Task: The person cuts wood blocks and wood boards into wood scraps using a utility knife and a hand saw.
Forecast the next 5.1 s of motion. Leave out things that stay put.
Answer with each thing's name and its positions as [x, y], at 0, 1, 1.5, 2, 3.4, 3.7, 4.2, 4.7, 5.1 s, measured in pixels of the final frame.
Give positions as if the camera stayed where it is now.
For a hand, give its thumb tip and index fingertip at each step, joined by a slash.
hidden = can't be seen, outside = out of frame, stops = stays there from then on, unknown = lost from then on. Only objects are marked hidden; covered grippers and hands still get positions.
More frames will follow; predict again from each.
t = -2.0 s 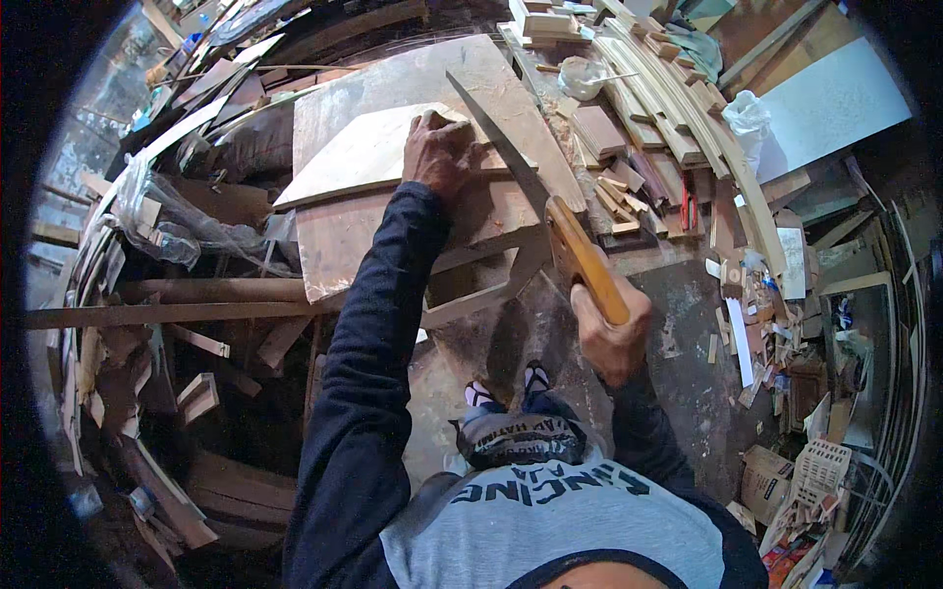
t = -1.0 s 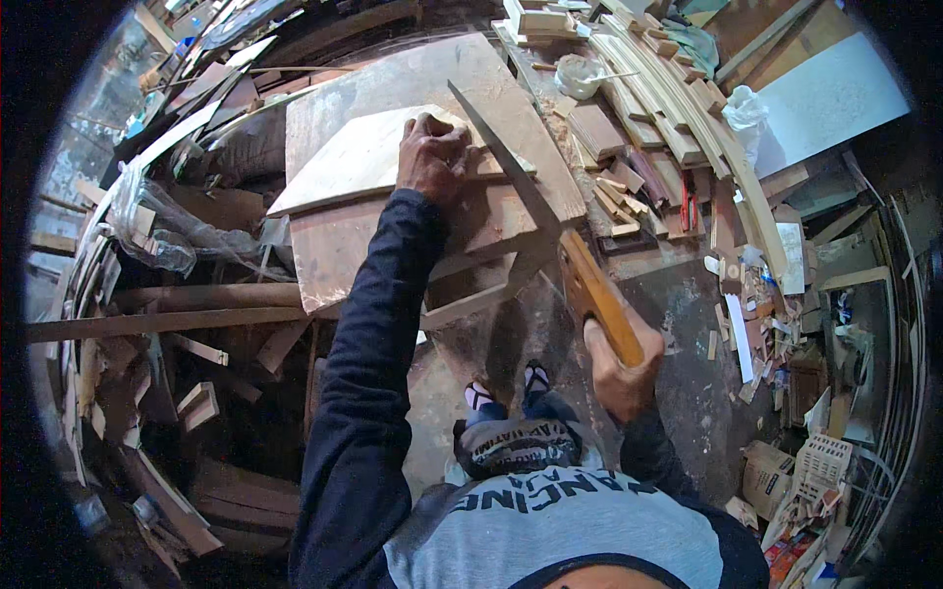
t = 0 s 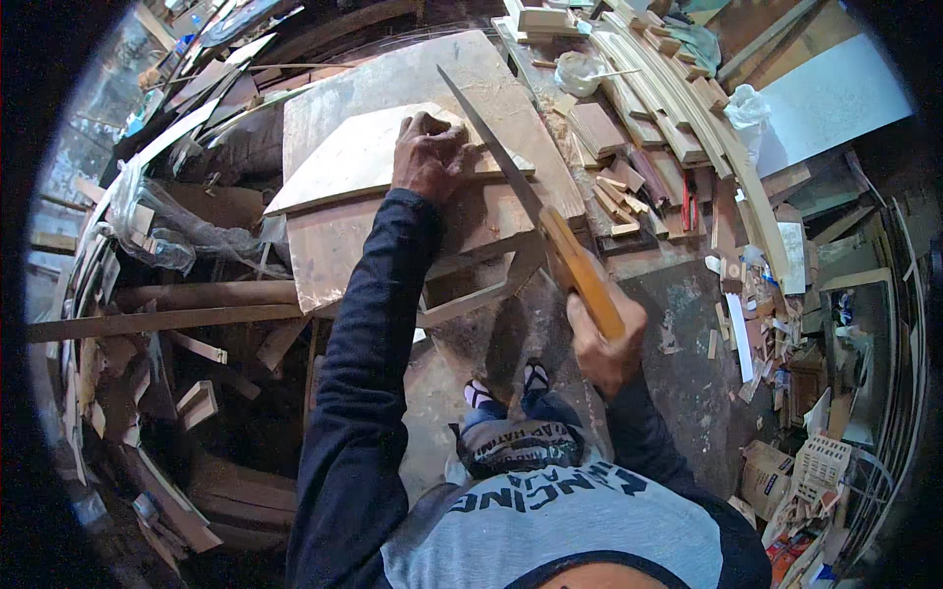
hand saw with wooden handle: [541, 214] [551, 224] [548, 236] [553, 241] [565, 269] [549, 229] [562, 266] [571, 286] [560, 271]
left hand: [473, 148]/[468, 134] [469, 149]/[465, 135] [472, 143]/[460, 127] [466, 145]/[451, 119] stops
right hand: [589, 302]/[586, 257] [586, 309]/[591, 271] [579, 325]/[587, 288] [585, 327]/[592, 289] [594, 344]/[599, 304] [589, 316]/[589, 275] [597, 346]/[601, 304] [602, 361]/[608, 321] [594, 351]/[600, 312]

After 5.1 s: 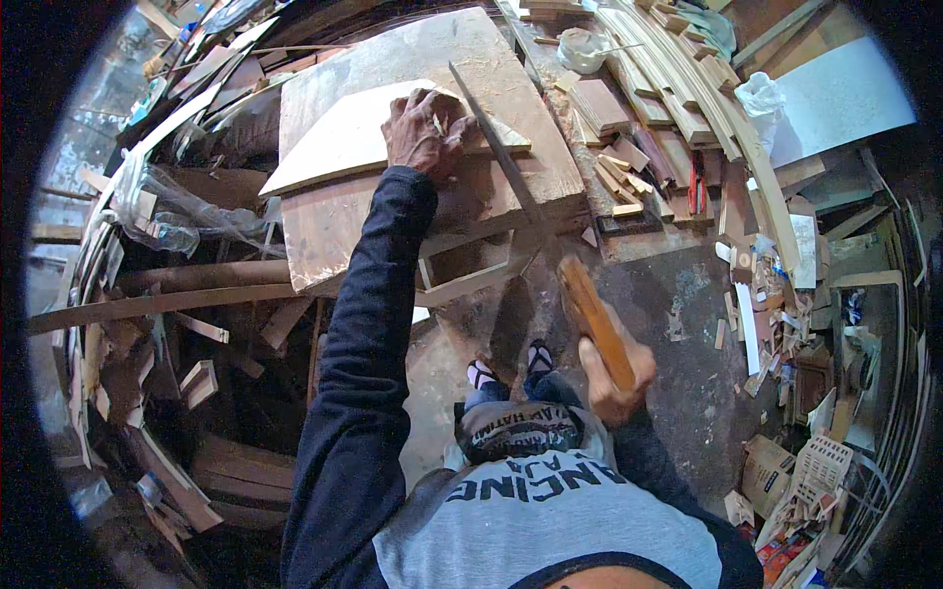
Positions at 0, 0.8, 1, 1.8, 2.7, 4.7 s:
hand saw with wooden handle: [556, 250] [551, 224] [541, 192] [542, 189] [548, 222] [548, 221]
right hand: [589, 336]/[597, 294] [590, 314]/[591, 269] [589, 298]/[589, 251] [587, 282]/[588, 236] [588, 309]/[590, 266] [580, 314]/[588, 272]

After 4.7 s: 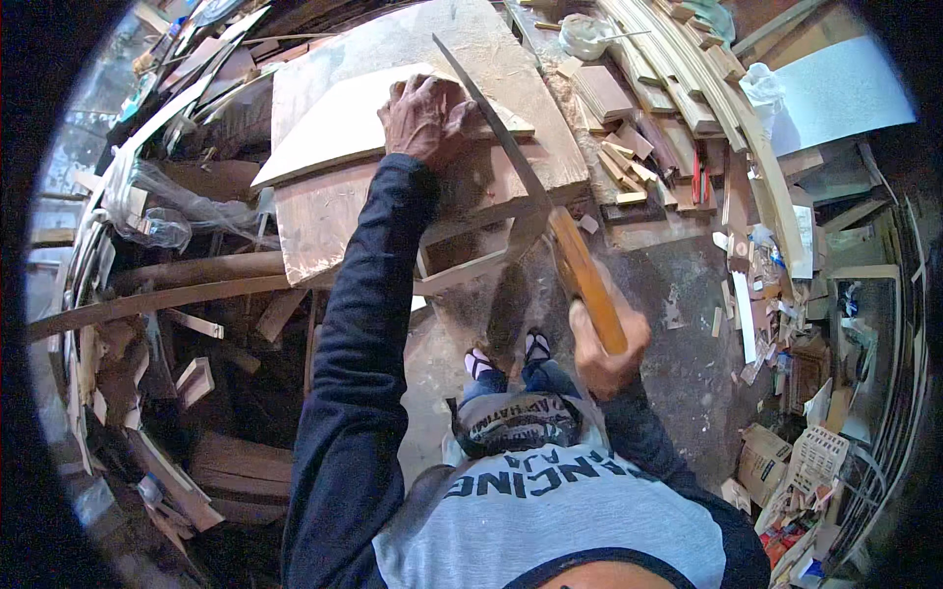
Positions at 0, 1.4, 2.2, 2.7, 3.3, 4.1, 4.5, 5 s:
hand saw with wooden handle: [550, 211] [570, 216] [559, 228] [567, 236] [585, 259] [578, 252] [575, 235] [574, 234]
small wood block: hidden [461, 103] [431, 99] [430, 100] [435, 99] hidden hidden hidden
left hand: [465, 107]/[447, 89] [455, 115]/[451, 84] [448, 110]/[428, 87] [442, 108]/[428, 93] [447, 105]/[433, 91] [444, 93]/[425, 84] stops
right hand: [583, 306]/[591, 263] [594, 324]/[610, 286] [600, 319]/[608, 278] [604, 332]/[612, 288] [621, 354]/[630, 310] [614, 346]/[619, 301] [614, 330]/[621, 285] [615, 325]/[619, 277]

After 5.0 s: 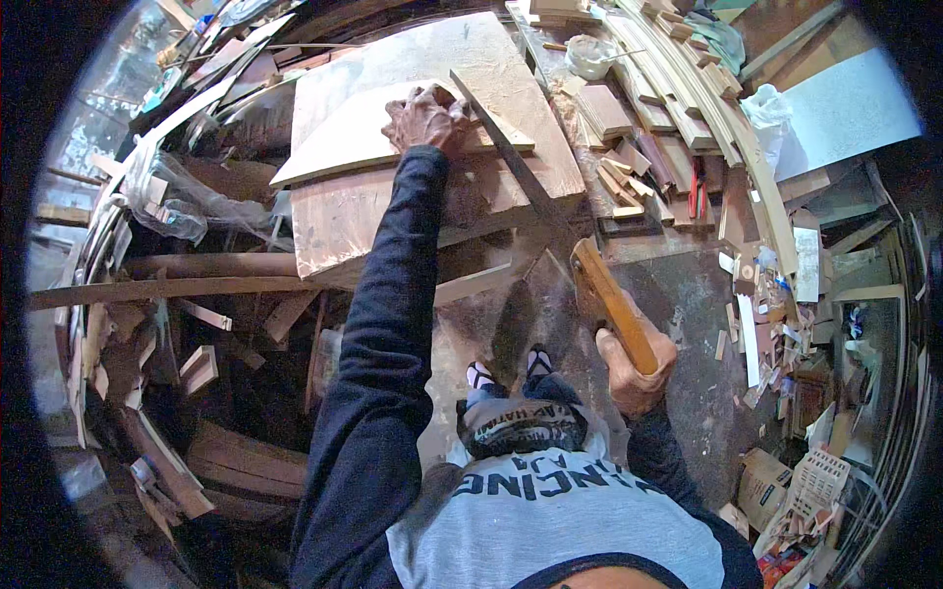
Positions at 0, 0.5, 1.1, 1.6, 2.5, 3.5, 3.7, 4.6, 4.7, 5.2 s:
hand saw with wooden handle: [570, 240] [554, 209] [561, 211] [551, 190] [537, 163] [564, 222] [554, 211] [562, 224] [563, 235] [564, 225]
right hand: [607, 328]/[612, 282] [598, 297]/[599, 252] [599, 294]/[601, 250] [599, 282]/[603, 240] [587, 269]/[586, 227] [604, 309]/[605, 270] [597, 304]/[600, 260] [602, 312]/[604, 265] [610, 320]/[613, 274] [607, 310]/[609, 265]

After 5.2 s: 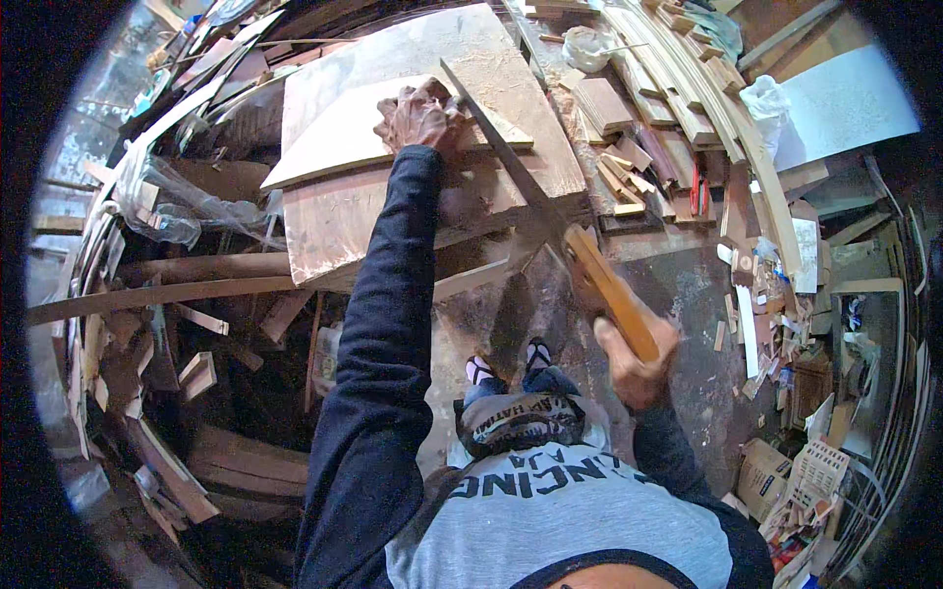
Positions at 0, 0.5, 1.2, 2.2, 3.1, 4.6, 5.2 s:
hand saw with wooden handle: [563, 228] [551, 195] [553, 255] [549, 205] [559, 212] [554, 207] [548, 194]
pale angled wood board: [367, 127] [364, 132] [335, 144] [360, 134] stops
left hand: [439, 107]/[433, 93] [448, 94]/[431, 95] [434, 101]/[415, 98] [379, 89]/[385, 87] [451, 97]/[431, 95] [451, 104]/[431, 95] [450, 113]/[427, 97]
right hand: [608, 316]/[609, 270] [584, 283]/[597, 240] [606, 336]/[614, 291] [586, 297]/[592, 253] [597, 308]/[600, 262] [602, 302]/[602, 262] [582, 288]/[588, 245]

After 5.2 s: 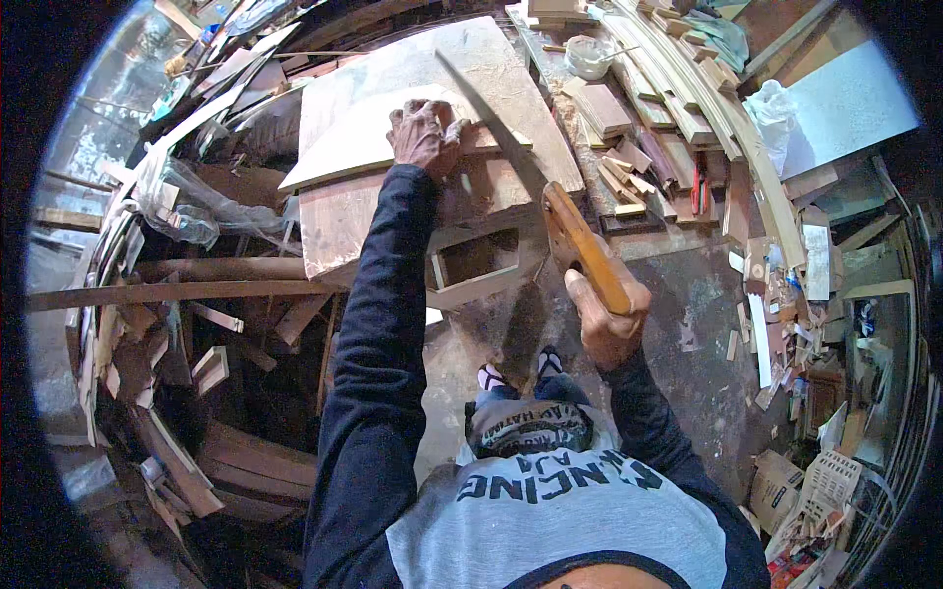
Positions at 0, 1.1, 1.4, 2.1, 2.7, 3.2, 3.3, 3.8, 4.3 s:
hand saw with wooden handle: [547, 191] [561, 229] [561, 233] [541, 196] [542, 204] [532, 172] [547, 225] [537, 223] [530, 188]
left hand: [460, 121]/[438, 107] [442, 91]/[439, 99] [441, 94]/[438, 101] [454, 105]/[447, 103] [453, 107]/[444, 101] [453, 103]/[447, 102] [447, 106]/[439, 103] [456, 110]/[442, 101] [462, 120]/[443, 106]
right hand: [580, 279]/[586, 239] [597, 311]/[605, 274] [597, 312]/[603, 274] [580, 281]/[586, 241] [590, 288]/[588, 244] [574, 260]/[571, 219] [586, 301]/[586, 257] [579, 303]/[583, 260] [562, 273]/[570, 230]

